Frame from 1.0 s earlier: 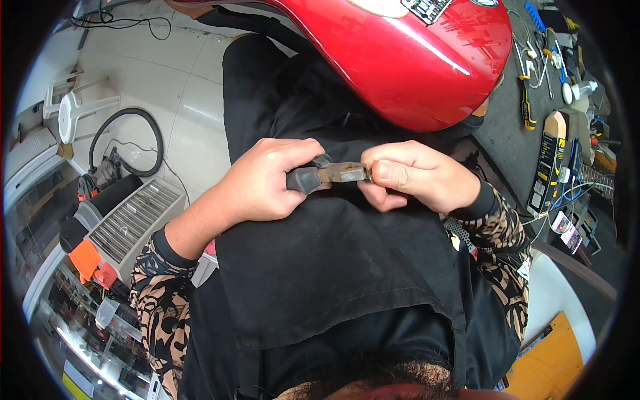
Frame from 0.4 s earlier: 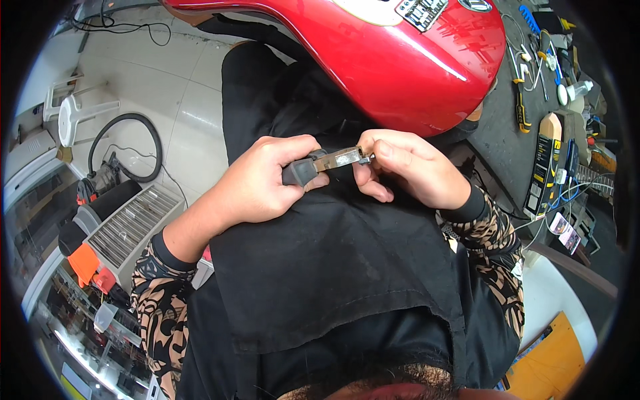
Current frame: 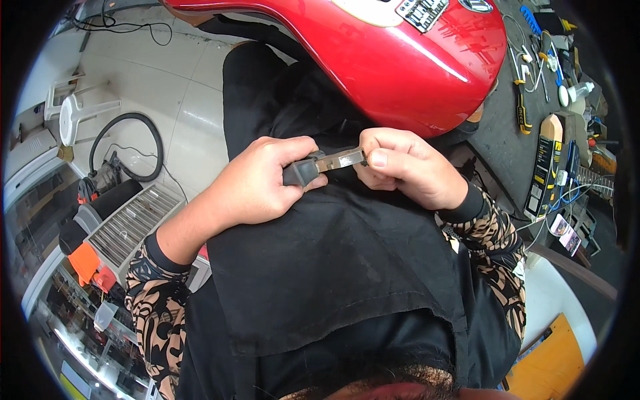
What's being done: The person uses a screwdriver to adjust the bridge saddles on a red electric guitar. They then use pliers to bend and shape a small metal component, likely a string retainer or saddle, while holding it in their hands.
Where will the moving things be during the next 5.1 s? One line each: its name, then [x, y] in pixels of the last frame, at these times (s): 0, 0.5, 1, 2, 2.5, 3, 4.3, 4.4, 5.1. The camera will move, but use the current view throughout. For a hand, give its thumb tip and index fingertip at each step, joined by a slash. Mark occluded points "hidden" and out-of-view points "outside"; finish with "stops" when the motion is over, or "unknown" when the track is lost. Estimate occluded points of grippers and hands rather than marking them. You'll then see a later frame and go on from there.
rusty pliers with dark handles: [319, 165] [342, 149] [304, 151] [340, 97] [364, 92] [361, 91] [345, 77] [348, 77] [309, 66]
small metal bridge saddle: [365, 158] [391, 141] [343, 145] [433, 113] [435, 87] [425, 87] [424, 60] [428, 61] [364, 99]
left hand: [316, 183]/[310, 168] [334, 174]/[321, 164] [303, 178]/[293, 164] [337, 99]/[338, 73] [353, 98]/[356, 74] [349, 106]/[357, 76] [327, 88]/[335, 69] [332, 84]/[338, 68] [273, 70]/[248, 43]
right hand: [369, 151]/[382, 175] [397, 129]/[388, 151] [342, 126]/[359, 166] [412, 123]/[413, 96] [426, 89]/[446, 60] [420, 92]/[439, 59] [418, 67]/[441, 46] [414, 71]/[448, 48] [353, 52]/[351, 103]

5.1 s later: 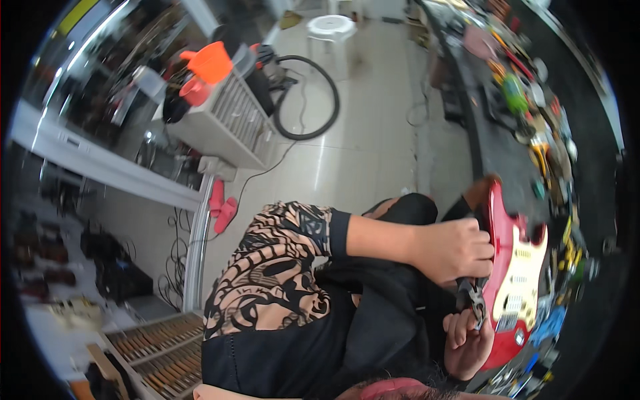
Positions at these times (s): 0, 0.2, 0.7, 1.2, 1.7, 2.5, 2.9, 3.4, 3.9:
rusty pliers with dark handles: [474, 298] [476, 242] [408, 161] [364, 201] [383, 224] [383, 224] [381, 227] [378, 230] [377, 232]
small metal bridge saddle: [476, 329] [488, 274] [444, 246] [388, 212] [405, 240] [404, 239] [402, 246] [396, 256] [393, 253]
left hand: [464, 278]/[481, 268] [464, 236]/[477, 216] [405, 168]/[403, 153] [364, 205]/[372, 182] [381, 225]/[391, 207] [380, 223]/[388, 211] [380, 223]/[387, 213] [384, 220]/[390, 208] [381, 227]/[386, 215]
right hand: [491, 317]/[472, 325] [499, 271]/[482, 276] [449, 162]/[442, 164] [383, 215]/[385, 208] [399, 245]/[398, 241] [397, 243]/[400, 244] [408, 246]/[397, 251] [404, 253]/[388, 260] [396, 253]/[393, 250]

